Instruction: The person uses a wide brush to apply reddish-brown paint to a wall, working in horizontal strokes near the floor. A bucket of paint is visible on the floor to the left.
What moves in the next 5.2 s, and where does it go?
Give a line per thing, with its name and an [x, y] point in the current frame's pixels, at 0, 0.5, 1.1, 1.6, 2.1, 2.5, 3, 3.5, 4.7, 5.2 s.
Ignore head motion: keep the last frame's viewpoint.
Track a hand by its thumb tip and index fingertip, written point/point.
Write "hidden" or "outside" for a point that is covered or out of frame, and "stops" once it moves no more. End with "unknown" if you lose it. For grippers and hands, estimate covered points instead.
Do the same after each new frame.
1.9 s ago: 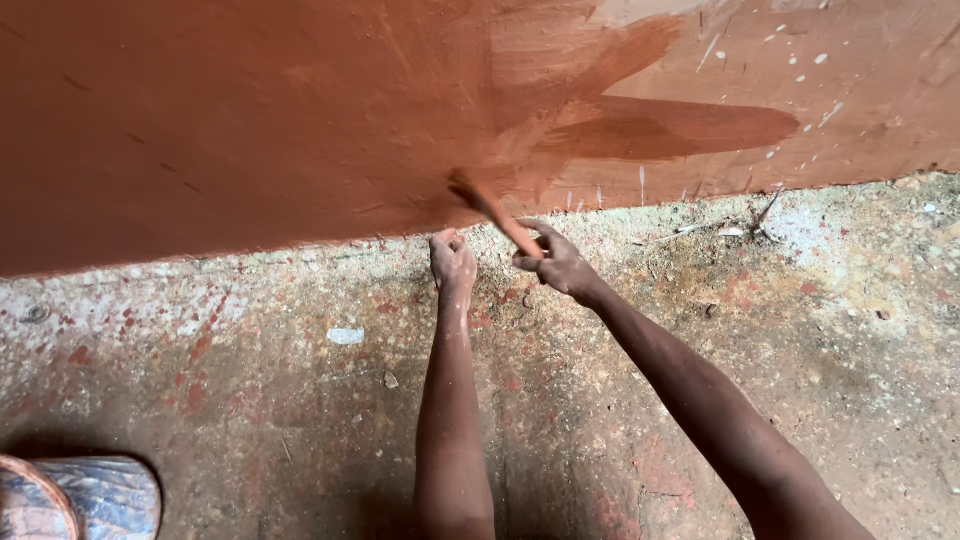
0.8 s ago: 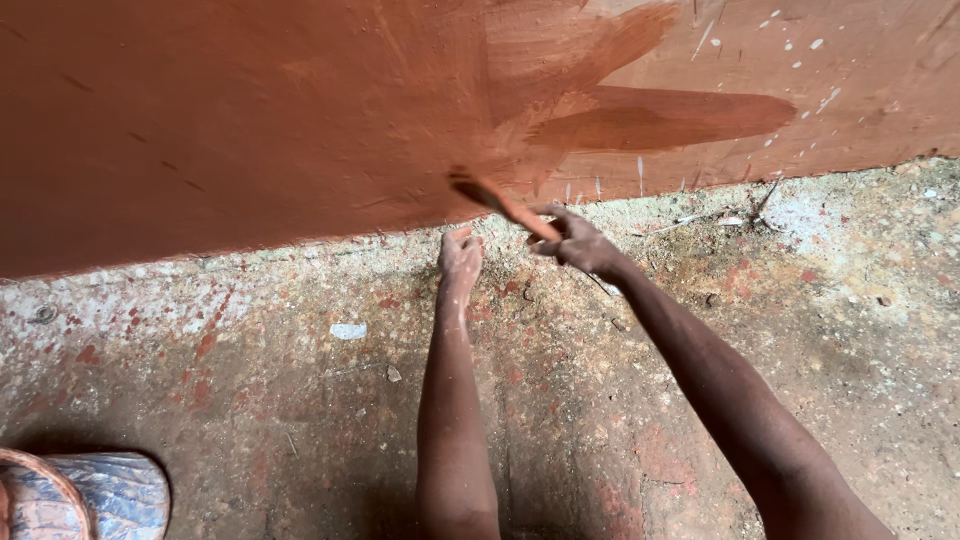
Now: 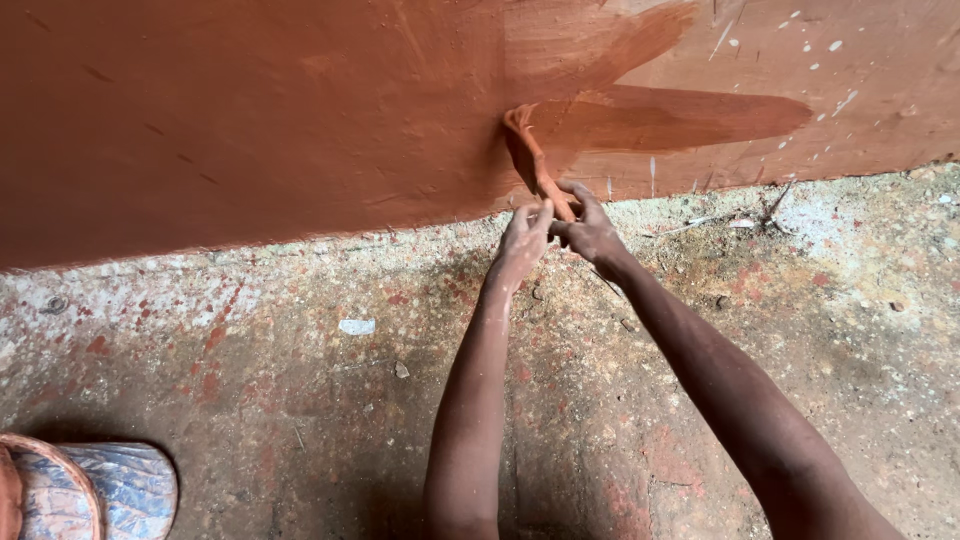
wide paint-covered brush: [535, 162] [649, 153] [541, 158] [443, 188] [449, 183] [502, 162] [468, 163] [423, 163] [395, 145] [526, 130]
left hand: [541, 203]/[538, 212] [519, 205]/[515, 211] [544, 219]/[535, 199] [492, 233]/[468, 214] [490, 229]/[452, 207] [500, 230]/[477, 191] [462, 212]/[444, 197] [440, 206]/[435, 190] [427, 211]/[391, 181] [502, 202]/[497, 160]
right hand: [552, 225]/[562, 184] [606, 203]/[639, 187] [545, 242]/[549, 202] [571, 245]/[576, 233] [574, 240]/[578, 233] [575, 239]/[579, 234] [572, 241]/[575, 236] [564, 247]/[567, 242] [552, 248]/[555, 247] [548, 253]/[550, 248]

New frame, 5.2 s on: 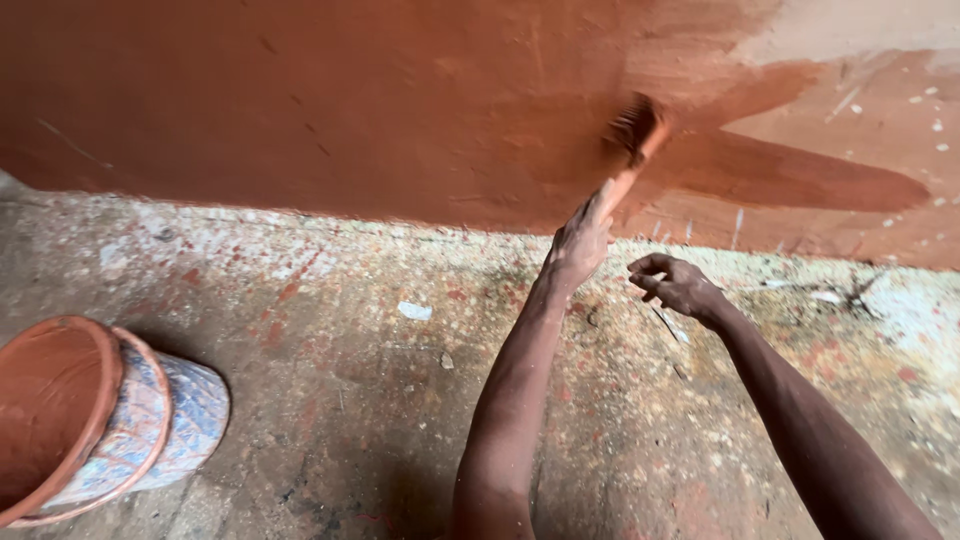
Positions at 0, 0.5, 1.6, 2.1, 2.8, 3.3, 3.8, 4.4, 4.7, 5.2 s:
wide paint-covered brush: [638, 154] [499, 157] [634, 167] [457, 171] [691, 169] [731, 180] [702, 174] [673, 178] [830, 181] [781, 169]
left hand: [597, 219]/[600, 178] [513, 198]/[506, 190] [586, 212]/[594, 178] [481, 209]/[457, 193] [659, 230]/[636, 185] [598, 205]/[579, 185] [600, 209]/[584, 188] stops
right hand: [631, 278]/[631, 275] [631, 280]/[633, 280] [616, 281]/[617, 281] [631, 291]/[632, 288] [688, 216]/[682, 212] [745, 235]/[754, 216] [716, 228]/[726, 210] [711, 238]/[712, 214] [788, 216]/[807, 219] [770, 219]/[781, 207]

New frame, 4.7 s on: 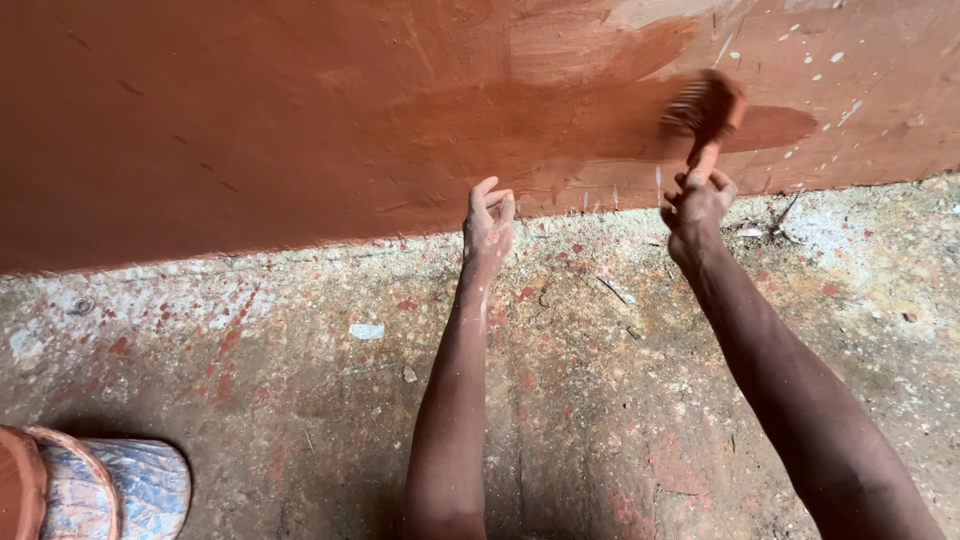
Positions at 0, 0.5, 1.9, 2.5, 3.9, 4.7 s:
wide paint-covered brush: [713, 132] [668, 128] [635, 133] [610, 131] [695, 135] [569, 148]
right hand: [683, 171]/[702, 171] [667, 178]/[675, 164] [640, 196]/[650, 168] [619, 196]/[640, 167] [643, 184]/[683, 166] [604, 199]/[610, 158]

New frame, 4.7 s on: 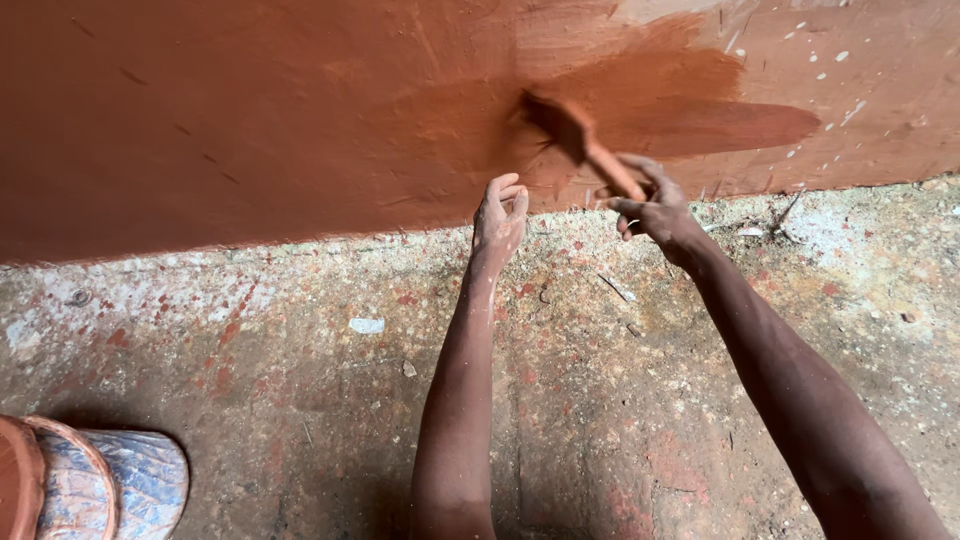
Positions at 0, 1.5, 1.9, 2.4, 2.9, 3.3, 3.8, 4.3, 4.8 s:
wide paint-covered brush: [582, 144] [594, 131] [666, 126] [690, 116] [599, 113] [686, 109] [705, 104] [652, 88] [640, 101]
right hand: [617, 196]/[623, 154] [594, 196]/[611, 161] [625, 174]/[660, 163] [689, 178]/[711, 147] [632, 177]/[641, 137] [659, 171]/[684, 150] [675, 159]/[699, 145] [656, 158]/[670, 130] [663, 166]/[669, 140]

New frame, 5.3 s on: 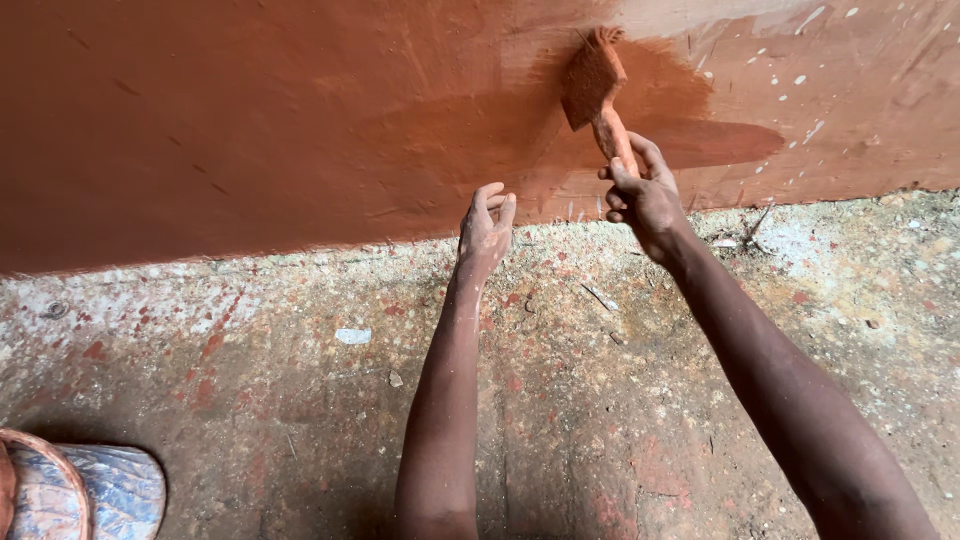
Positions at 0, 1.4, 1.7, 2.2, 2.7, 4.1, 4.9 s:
wide paint-covered brush: [600, 102] [572, 99] [682, 130] [579, 97] [709, 176] [578, 107] [574, 89]
left hand: [510, 198]/[497, 185] [521, 196]/[508, 182] [507, 200]/[494, 186] [527, 200]/[515, 185] [507, 202]/[493, 188] [515, 197]/[504, 180] [529, 199]/[517, 183]
right hand: [625, 169]/[630, 141] [606, 161]/[609, 140] [682, 177]/[688, 171] [613, 166]/[616, 143] [709, 181]/[700, 199] [612, 167]/[615, 144] [611, 160]/[619, 135]

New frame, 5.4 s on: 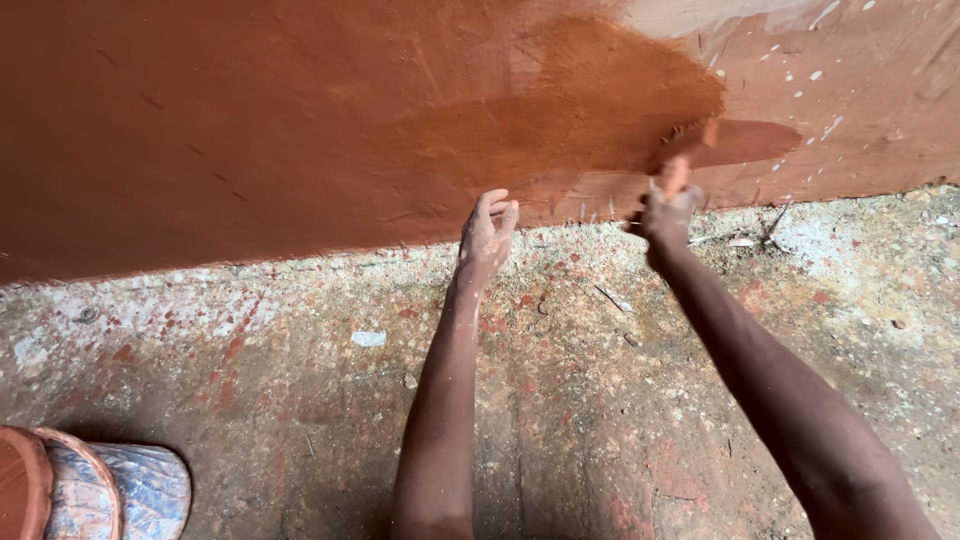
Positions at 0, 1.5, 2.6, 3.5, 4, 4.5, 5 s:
wide paint-covered brush: [679, 159] [549, 125] [400, 173] [571, 107] [523, 116] [533, 141] [533, 137]
left hand: [514, 204]/[502, 191] [576, 184]/[577, 185] [423, 203]/[421, 196] [546, 171]/[529, 133] [545, 172]/[512, 152] [530, 176]/[514, 165] [486, 168]/[468, 160]
right hand: [653, 184]/[677, 181] [570, 194]/[574, 157] [543, 215]/[547, 206] [547, 207]/[556, 201] [564, 194]/[561, 194] [557, 180]/[546, 188] [554, 182]/[559, 165]

